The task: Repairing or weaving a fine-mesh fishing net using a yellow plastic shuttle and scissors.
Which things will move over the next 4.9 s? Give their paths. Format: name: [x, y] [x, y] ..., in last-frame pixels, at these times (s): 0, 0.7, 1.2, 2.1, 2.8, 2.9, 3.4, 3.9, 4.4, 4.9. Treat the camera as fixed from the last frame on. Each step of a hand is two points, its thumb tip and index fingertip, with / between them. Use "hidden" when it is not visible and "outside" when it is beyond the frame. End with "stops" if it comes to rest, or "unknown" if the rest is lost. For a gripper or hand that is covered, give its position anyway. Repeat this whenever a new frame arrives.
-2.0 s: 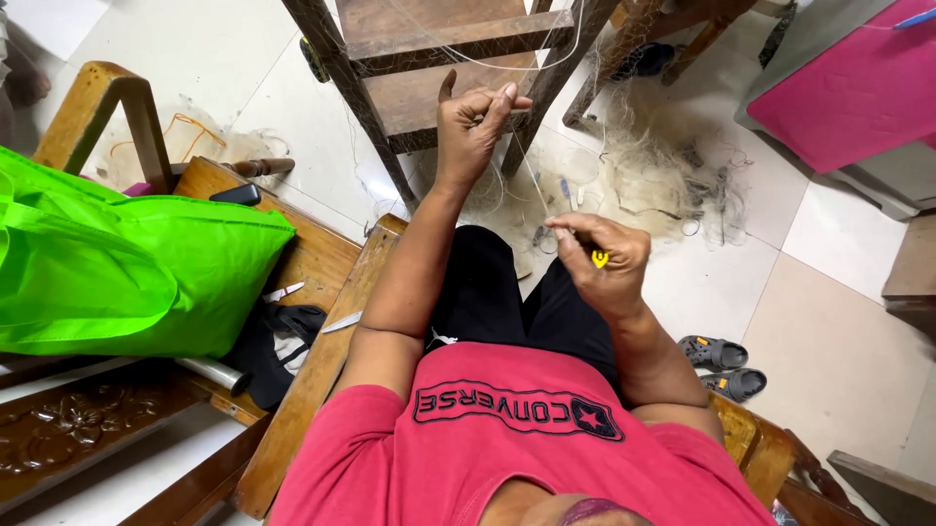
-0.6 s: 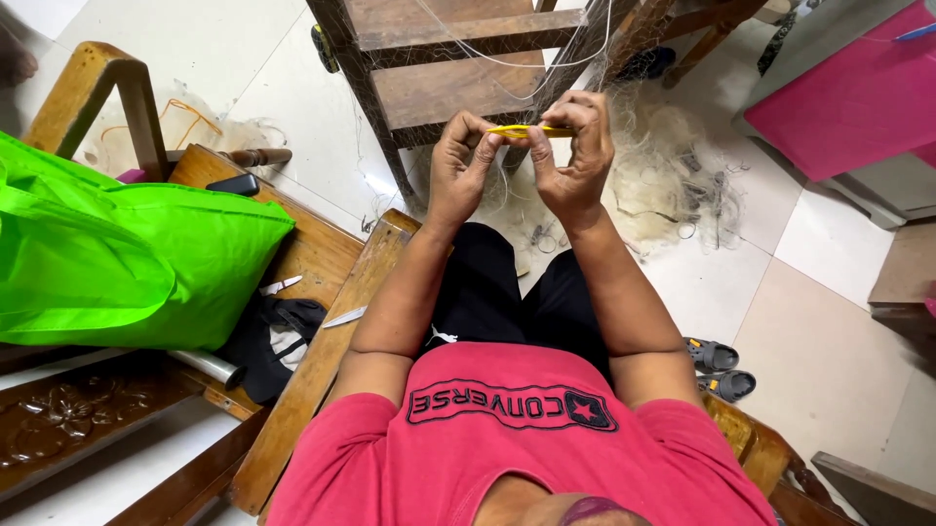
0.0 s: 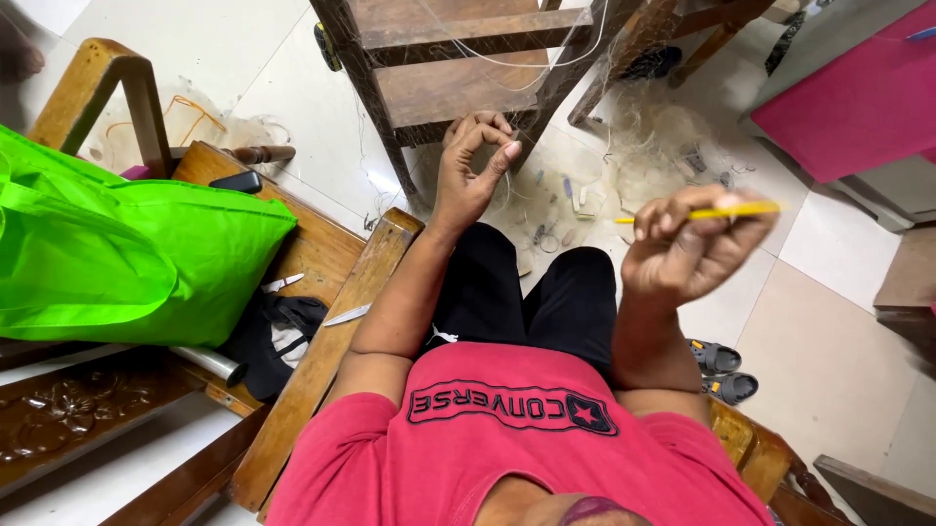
yellow plastic netting shuttle: [705, 215] [661, 211] [497, 248] [491, 264] [487, 266] [486, 266] [480, 272] [481, 272] [489, 274] [525, 265]
fine-mesh fishing net: [519, 102] [525, 84] [480, 39] [505, 39] [507, 44] [507, 43] [506, 50] [511, 46] [530, 78] [539, 86]
left hand: [520, 145]/[513, 150] [506, 120]/[503, 115] [457, 71]/[455, 63] [465, 79]/[467, 75] [471, 87]/[472, 81] [468, 87]/[470, 82] [473, 92]/[474, 89] [478, 92]/[478, 87] [508, 117]/[500, 117] [522, 129]/[525, 138]
right hand: [709, 213]/[711, 201] [584, 176]/[583, 168] [472, 222]/[466, 213] [469, 235]/[466, 224] [462, 237]/[456, 227] [462, 238]/[455, 227] [457, 245]/[451, 228] [457, 247]/[450, 230] [465, 245]/[457, 227] [490, 288]/[490, 219]

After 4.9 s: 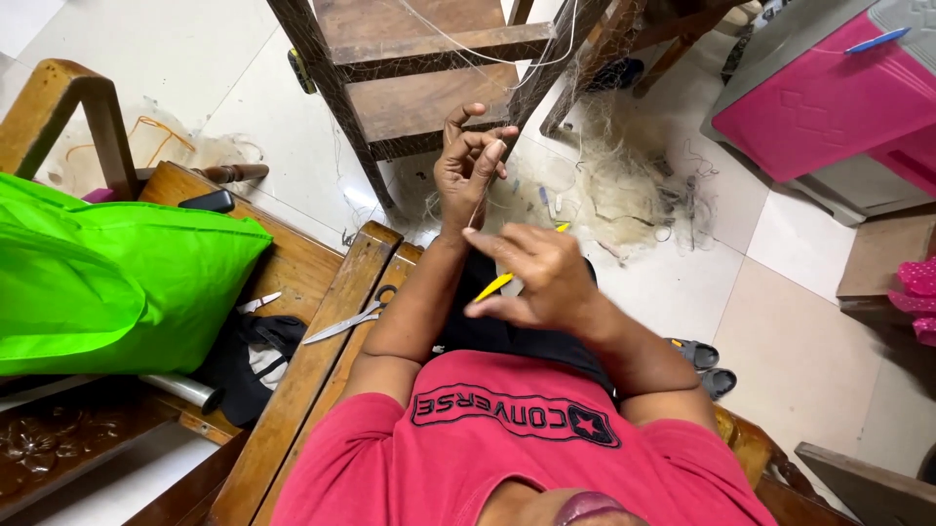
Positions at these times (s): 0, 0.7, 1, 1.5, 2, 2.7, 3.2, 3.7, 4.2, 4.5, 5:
yellow plastic netting shuttle: [505, 279] [518, 96] [510, 110] [463, 149] [343, 357] [351, 345] [339, 292] [263, 319] [297, 315] [294, 319] [312, 328]
black-handled metal scissors: [355, 319] [355, 319] [355, 319] [355, 319] [355, 319] [355, 319] [355, 319] [355, 319] [340, 379] [354, 350] [411, 289]
fine-mesh fishing net: [509, 102] [487, 97] [482, 97] [482, 96] [509, 100] [507, 97] [483, 118] stops
left hand: [495, 144]/[498, 153] [465, 133]/[470, 134] [467, 134]/[470, 134] [471, 146]/[478, 142] [505, 141]/[488, 118] [482, 132]/[479, 120] [332, 304]/[368, 266] [273, 320]/[308, 315] [288, 313]/[319, 313] [290, 317]/[321, 318] [306, 328]/[340, 331]
right hand: [470, 303]/[467, 235] [520, 54]/[524, 83] [503, 93]/[514, 96] [459, 140]/[467, 133] [330, 397]/[321, 380] [362, 338]/[351, 336] [359, 297]/[366, 295] [341, 369]/[323, 349] [370, 321]/[361, 299] [387, 300]/[388, 284] [460, 274]/[457, 261]

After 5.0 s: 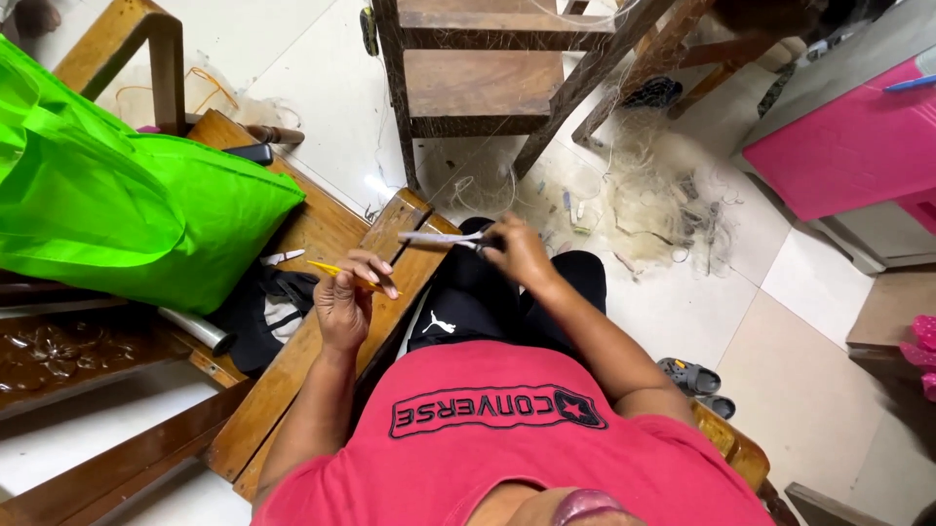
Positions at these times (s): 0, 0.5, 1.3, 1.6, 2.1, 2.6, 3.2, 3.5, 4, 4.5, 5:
yellow plastic netting shuttle: [345, 275] [338, 287] [355, 288] [352, 284] [353, 284] [369, 268] [564, 75] [548, 170] [549, 253] [538, 265] [532, 270]
black-handled metal scissors: [453, 240] [576, 231] [582, 124] [578, 118] [576, 118] [659, 191] [670, 241] [669, 252] [635, 240] [602, 237] [572, 230]
fine-mesh fishing net: [541, 73] [541, 73] [541, 73] [541, 73] [541, 73] [541, 73] [579, 29] [571, 102] [567, 143] [553, 148] [527, 147]
left hand: [340, 272]/[370, 282] [324, 291]/[370, 288] [344, 279]/[379, 284] [342, 278]/[377, 281] [343, 276]/[377, 279] [416, 253]/[418, 251] [529, 66]/outside [528, 165]/[548, 128] [539, 223]/[565, 197] [529, 233]/[564, 209] [518, 249]/[551, 211]
right hand: [485, 254]/[483, 242] [580, 267]/[568, 254] [587, 172]/[589, 176] [580, 163]/[587, 170] [575, 163]/[587, 170] [620, 229]/[627, 223] [634, 279]/[655, 274] [632, 286]/[654, 285] [636, 275]/[651, 275] [585, 277]/[596, 289] [567, 283]/[574, 294]

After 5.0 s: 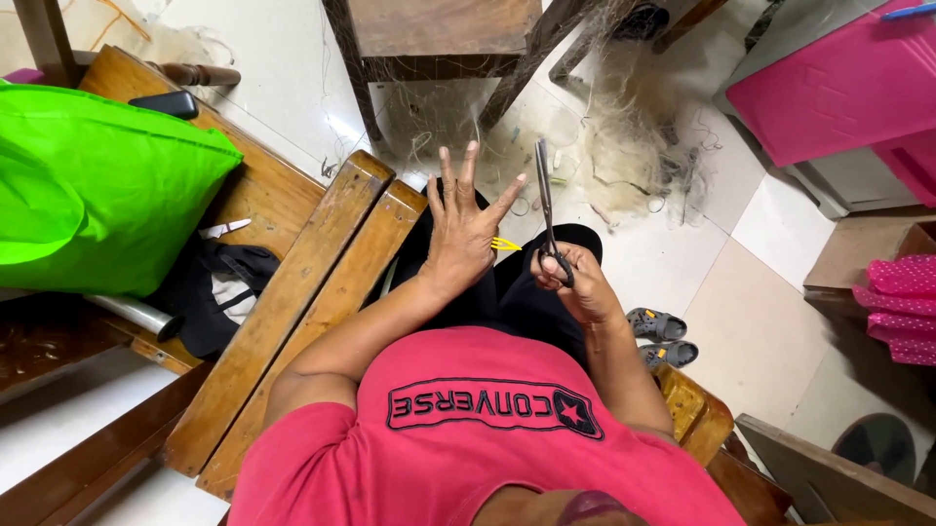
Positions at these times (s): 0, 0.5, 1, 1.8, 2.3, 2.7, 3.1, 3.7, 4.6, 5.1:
yellow plastic netting shuttle: [503, 244] [505, 253] [496, 240] [494, 240] [492, 237] [489, 235] [488, 233] [485, 233] stops
black-handled metal scissors: [548, 219] [545, 241] [517, 200] [507, 192] [509, 187] [501, 197] [508, 193] [517, 195] [500, 178] [498, 174]
fine-mesh fishing net: [494, 110] [490, 121] [484, 103] [474, 101] [462, 95] [460, 99] [462, 95] [460, 101] [454, 94] [452, 95]
left hand: [488, 219]/[524, 178] [487, 229]/[525, 189] [477, 215]/[510, 177] [478, 210]/[508, 177] [478, 208]/[507, 173] [476, 207]/[502, 172] [475, 206]/[503, 168] stops
right hand: [541, 258]/[548, 269] [546, 275]/[554, 278] [515, 238]/[525, 259] [502, 227]/[514, 247] [500, 226]/[511, 247] [497, 235]/[513, 256] [509, 233]/[516, 254] [519, 235]/[522, 257] [505, 213]/[508, 241] [500, 210]/[506, 234]

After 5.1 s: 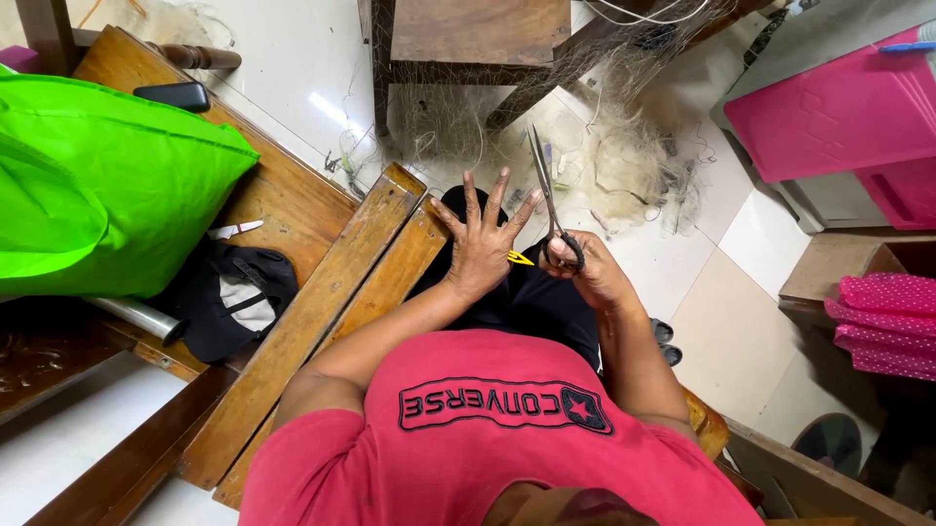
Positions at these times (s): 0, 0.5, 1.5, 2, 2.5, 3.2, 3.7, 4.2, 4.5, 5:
yellow plastic netting shuttle: [519, 259] [520, 259] [520, 262] [520, 268] [542, 294] [707, 325] [762, 232] [777, 255] stops
black-handled metal scissors: [550, 205] [548, 204] [356, 292] [367, 288] stops
fine-mesh fishing net: [505, 120] [506, 123] [505, 132] [509, 140] [537, 153] [602, 208] [658, 180] [701, 176] [692, 180] [705, 176]
left hand: [505, 228]/[542, 196] [506, 230]/[541, 197] [511, 236]/[543, 203] [512, 234]/[543, 206] [541, 260]/[565, 215] [613, 301]/[641, 270] [598, 261]/[619, 223] [617, 249]/[645, 242] [607, 231]/[617, 234] [645, 202]/[646, 210]
right hand: [549, 241]/[551, 263] [543, 243]/[553, 265] [382, 265]/[380, 265] [417, 281]/[414, 273] [544, 296]/[534, 283] [713, 332]/[698, 317] [721, 211]/[726, 210] [746, 248]/[739, 232] [750, 250]/[740, 234] [753, 242]/[741, 229]

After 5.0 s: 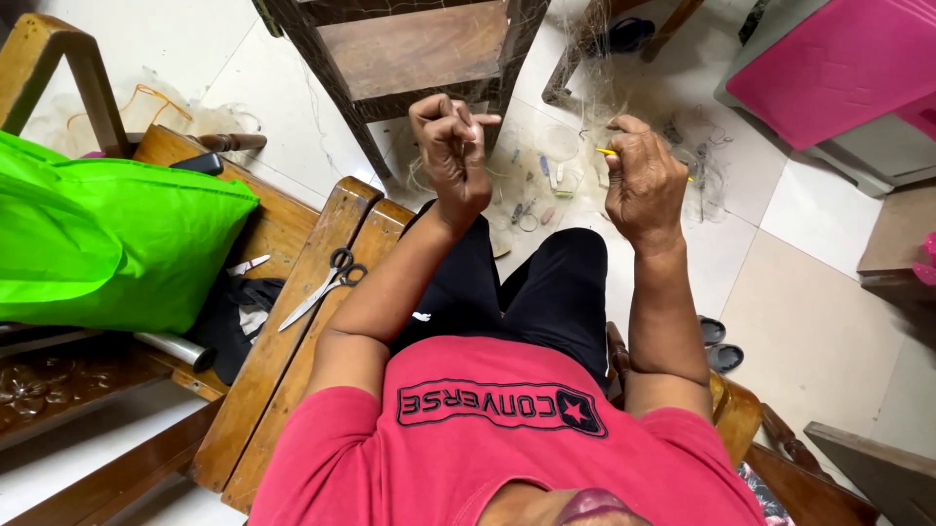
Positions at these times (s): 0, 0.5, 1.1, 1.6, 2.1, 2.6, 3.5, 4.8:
yellow plastic netting shuttle: [641, 164] [634, 160] [629, 162] [628, 162] [625, 165] [622, 163] [622, 163] [599, 160]
fine-mesh fishing net: [529, 95] [529, 93] [528, 88] [529, 74] [526, 77] [530, 87] [562, 84] [518, 110]
left hand: [471, 129]/[473, 134] [473, 137]/[476, 140] [478, 124]/[483, 124] [462, 94]/[470, 94] [461, 103]/[468, 100] [473, 132]/[481, 130] [549, 135]/[558, 136] [488, 146]/[488, 139]
right hand: [612, 152]/[611, 148] [606, 158]/[610, 157] [607, 152]/[606, 151] [604, 154]/[605, 152] [602, 154]/[603, 151] [600, 154]/[601, 152] [598, 162]/[601, 162] [566, 151]/[569, 149]

